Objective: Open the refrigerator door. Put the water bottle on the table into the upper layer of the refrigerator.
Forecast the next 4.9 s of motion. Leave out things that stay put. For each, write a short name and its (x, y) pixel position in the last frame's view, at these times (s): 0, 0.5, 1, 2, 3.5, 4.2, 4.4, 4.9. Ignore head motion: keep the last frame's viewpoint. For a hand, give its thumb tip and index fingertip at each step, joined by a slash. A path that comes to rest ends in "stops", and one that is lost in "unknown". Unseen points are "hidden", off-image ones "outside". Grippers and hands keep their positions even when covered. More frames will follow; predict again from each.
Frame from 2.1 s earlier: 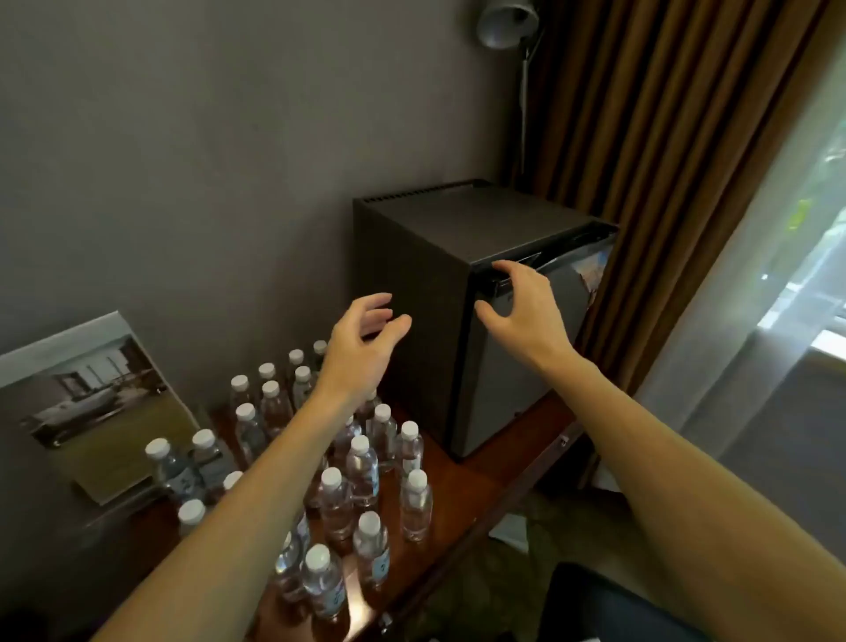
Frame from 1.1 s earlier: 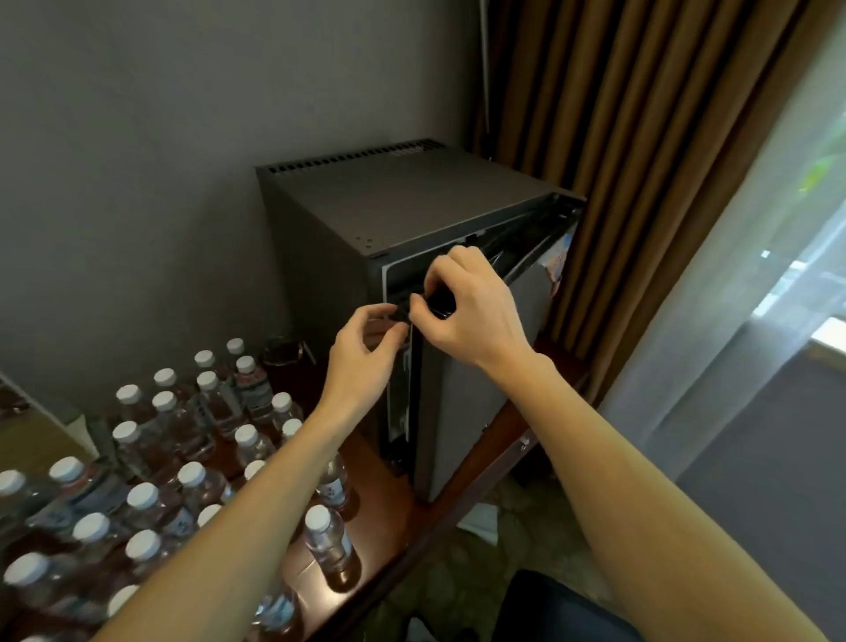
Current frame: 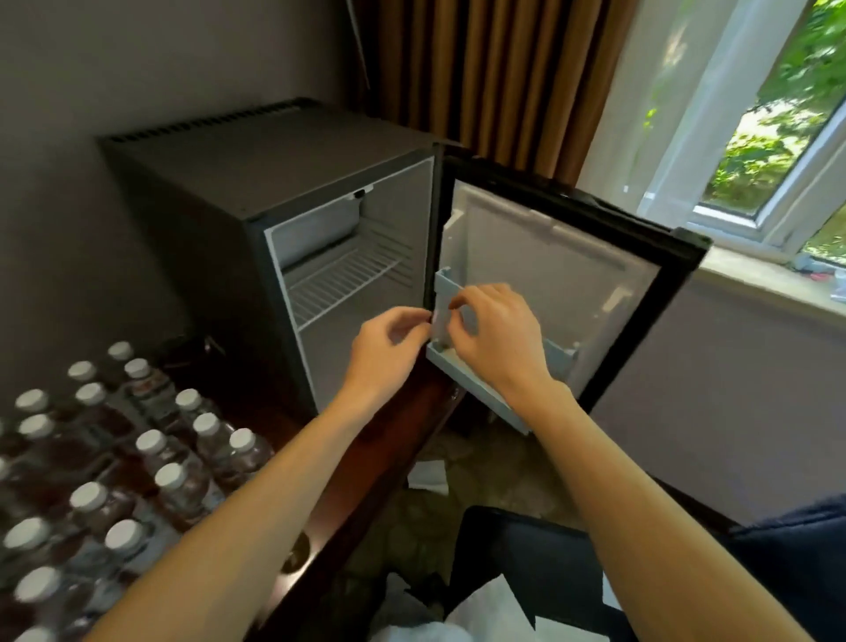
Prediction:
clear water bottle with white cap: (266, 526) (266, 526) (266, 526) (273, 524) (303, 256) (269, 253) stops
left hand: (427, 321)/(434, 313) (188, 308)/(193, 298) (116, 440)/(127, 426) (243, 538)/(259, 511) (313, 268)/(287, 254) (270, 271)/(242, 233) (275, 271)/(242, 234) (335, 314)/(321, 305)
right hand: (456, 316)/(457, 311) (219, 341)/(204, 333) (178, 467)/(158, 463) (276, 540)/(234, 526) (304, 265)/(299, 259) (275, 268)/(273, 254) (271, 271)/(258, 253) (322, 286)/(321, 279)

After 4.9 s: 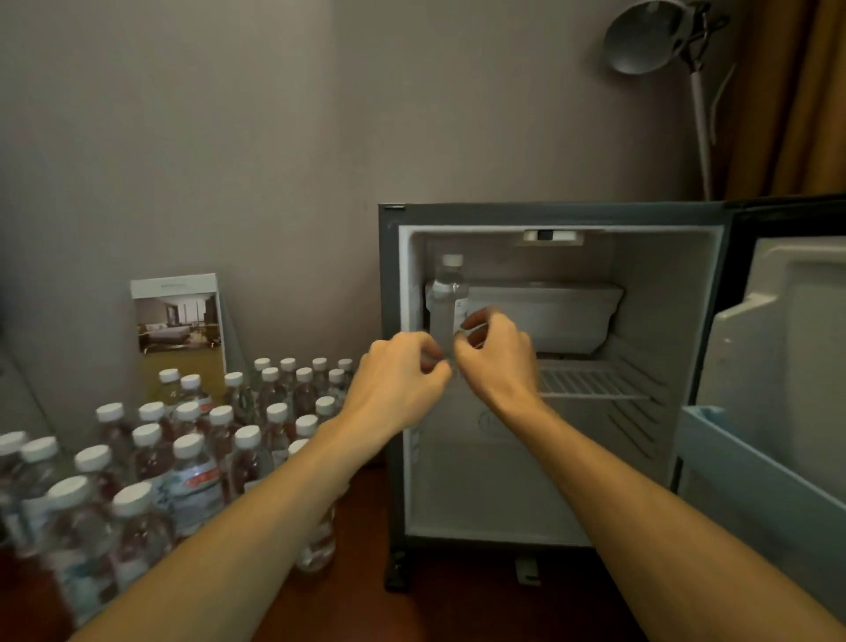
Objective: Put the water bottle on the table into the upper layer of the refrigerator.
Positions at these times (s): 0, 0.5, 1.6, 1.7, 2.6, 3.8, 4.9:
clear water bottle with white cap: (315, 536) (315, 536) (376, 463) (406, 433) (512, 310) (480, 302) (480, 302)
left hand: (444, 360)/(441, 349) (304, 492)/(298, 481) (397, 490)/(370, 461) (428, 463)/(402, 436) (530, 344)/(501, 322) (497, 355)/(484, 340) (145, 581)/(105, 601)
right hand: (458, 331)/(464, 326) (320, 478)/(336, 444) (358, 451)/(397, 406) (389, 413)/(434, 382) (500, 305)/(525, 287) (486, 332)/(506, 318) (131, 566)/(171, 512)

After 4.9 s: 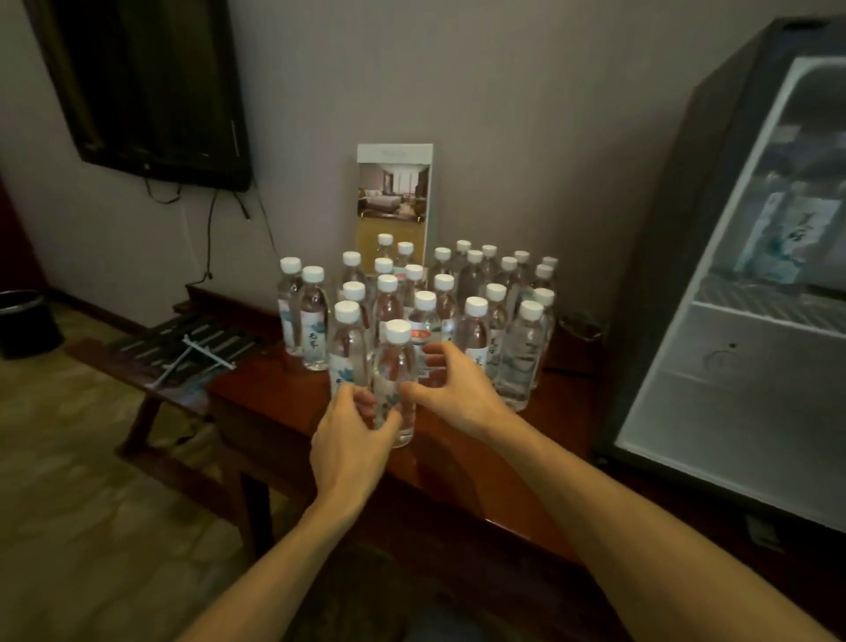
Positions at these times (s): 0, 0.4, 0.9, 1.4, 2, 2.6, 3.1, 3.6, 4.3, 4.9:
clear water bottle with white cap: (395, 384) (396, 381) (507, 353) (796, 297) outside outside outside outside stops
left hand: (404, 400)/(376, 404) (416, 423)/(387, 398) (526, 391)/(485, 337) (836, 345)/(769, 303) outside outside outside (809, 267)/(794, 255) (433, 349)/(415, 344) (365, 399)/(338, 368)
right hand: (396, 384)/(419, 353) (368, 384)/(393, 356) (479, 346)/(492, 326) (779, 253)/(782, 247) outside outside outside (840, 235)/outside (447, 336)/(462, 314) (329, 366)/(354, 343)

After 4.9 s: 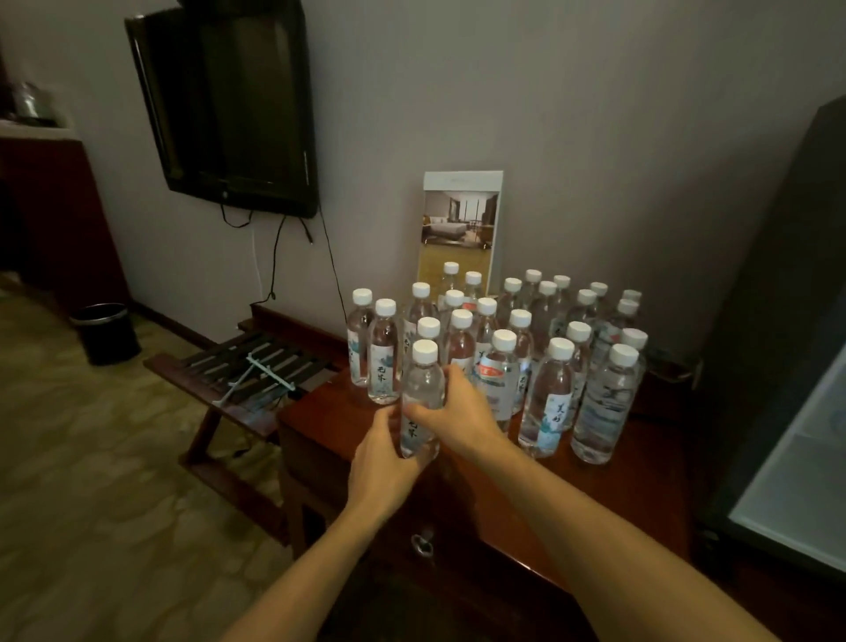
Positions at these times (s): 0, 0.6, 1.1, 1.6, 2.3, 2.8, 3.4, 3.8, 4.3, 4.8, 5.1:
clear water bottle with white cap: (422, 400) (480, 398) (774, 376) outside outside outside outside outside stops
clear water bottle with white cap: (428, 332) (428, 332) (428, 332) (428, 332) (428, 332) (428, 332) (428, 332) (428, 332) (428, 332) (428, 332) (425, 371)
left hand: (439, 445)/(410, 409) (496, 438)/(464, 399) (773, 427)/(721, 368) outside outside outside outside outside (599, 402)/(588, 400) (444, 392)/(403, 365) (435, 392)/(409, 374)
right hand: (403, 407)/(428, 383) (460, 392)/(484, 360) (745, 360)/(750, 342) outside outside outside outside outside (628, 389)/(639, 359) (447, 373)/(457, 338) (418, 359)/(435, 328)

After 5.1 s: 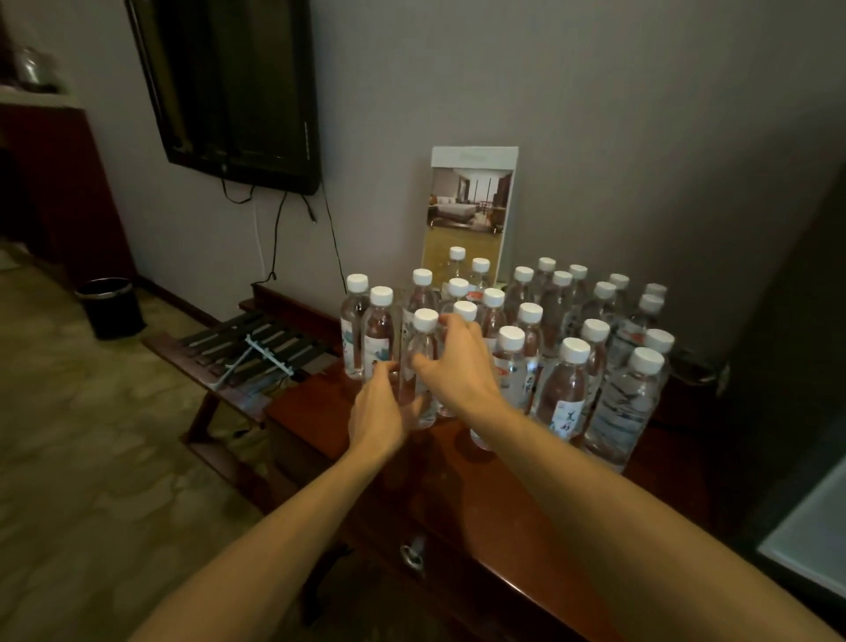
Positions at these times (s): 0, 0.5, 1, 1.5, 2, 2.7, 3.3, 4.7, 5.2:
clear water bottle with white cap: (422, 368) (425, 376) (609, 376) outside outside outside outside outside outside
left hand: (432, 392)/(404, 370) (444, 400)/(414, 377) (624, 433)/(577, 370) outside outside outside outside outside (616, 400)/(586, 351)
right hand: (413, 355)/(434, 321) (409, 351)/(438, 312) (591, 351)/(632, 309) outside outside outside outside outside (618, 375)/(631, 347)

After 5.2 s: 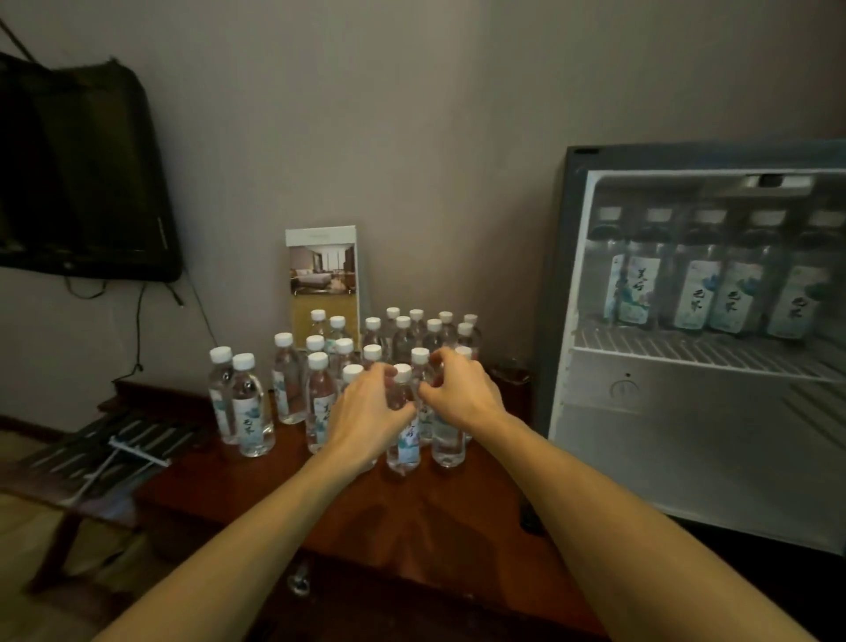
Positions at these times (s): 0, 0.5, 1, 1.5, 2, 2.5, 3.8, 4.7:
clear water bottle with white cap: (403, 421) (400, 416) (408, 424) (495, 370) (649, 322) (644, 285) (646, 278) (634, 281)
left hand: (418, 399)/(397, 370) (407, 448)/(391, 422) (427, 442)/(394, 426) (521, 388)/(475, 367) (667, 361)/(626, 329) (652, 319)/(610, 267) (621, 326)/(607, 311) (444, 436)/(421, 408)
right hand: (417, 381)/(427, 360) (384, 412)/(400, 399) (391, 414)/(421, 410) (469, 332)/(510, 338) (622, 288)/(644, 297) (622, 255)/(643, 253) (641, 291)/(660, 273) (453, 394)/(463, 375)

